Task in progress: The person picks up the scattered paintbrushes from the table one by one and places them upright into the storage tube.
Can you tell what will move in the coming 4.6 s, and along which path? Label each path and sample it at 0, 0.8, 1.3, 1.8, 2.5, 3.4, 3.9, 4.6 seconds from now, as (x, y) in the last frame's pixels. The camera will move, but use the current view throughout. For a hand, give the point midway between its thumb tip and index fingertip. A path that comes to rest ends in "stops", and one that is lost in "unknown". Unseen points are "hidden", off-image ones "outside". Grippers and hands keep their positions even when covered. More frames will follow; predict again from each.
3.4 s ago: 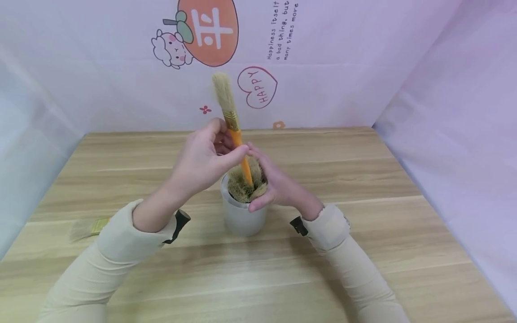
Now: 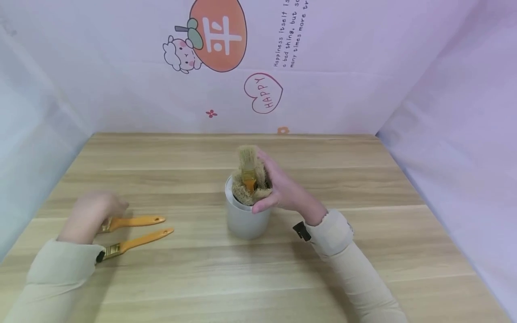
wide orange-handled paintbrush: (116, 223) (118, 217) (118, 210) (103, 197) (80, 178) (98, 166) (135, 158) (155, 150)
left hand: (125, 209) (129, 221) (126, 215) unknown

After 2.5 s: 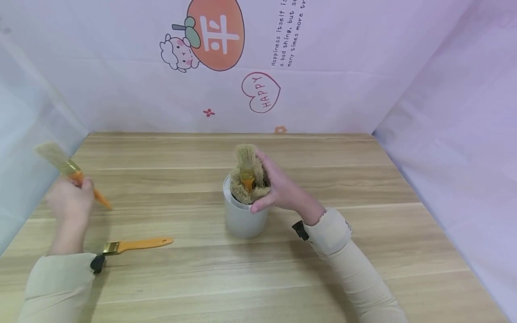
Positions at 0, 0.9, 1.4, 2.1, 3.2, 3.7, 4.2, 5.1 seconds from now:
wide orange-handled paintbrush: (77, 177) (96, 164) (127, 157) (148, 149) (169, 137) (178, 134) (187, 137) (234, 153)
left hand: (88, 184) (111, 166) (141, 163) (160, 154) (184, 145) (197, 142) (209, 145) (251, 157)

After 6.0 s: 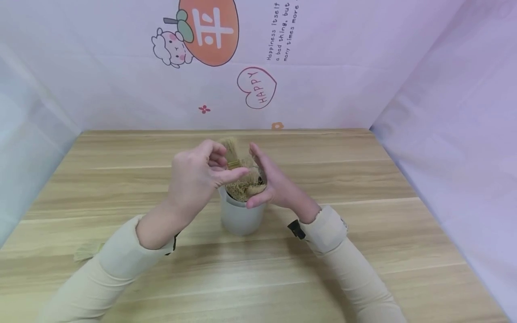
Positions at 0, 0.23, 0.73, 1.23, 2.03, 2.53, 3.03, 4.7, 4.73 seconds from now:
narrow orange-handled paintbrush: (93, 249) (93, 249) (93, 249) (93, 249) (93, 249) (114, 249) (113, 248) (99, 212) (99, 212)
left hand: (241, 166) (241, 167) (232, 169) (205, 164) (120, 234) (120, 245) (120, 246) unknown

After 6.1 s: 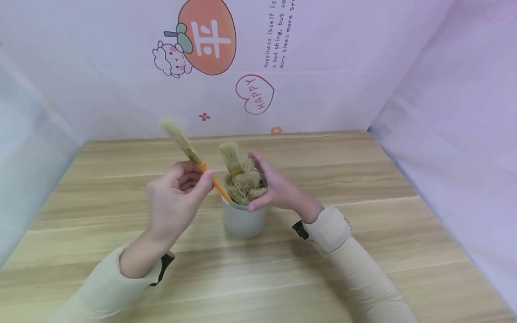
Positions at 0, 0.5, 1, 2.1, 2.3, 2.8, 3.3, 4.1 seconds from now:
narrow orange-handled paintbrush: (200, 164) (209, 160) (220, 167) (229, 183) (230, 188) stops
left hand: (214, 174) (221, 166) (228, 170) (234, 183) (227, 185) (223, 192) (227, 195) unknown

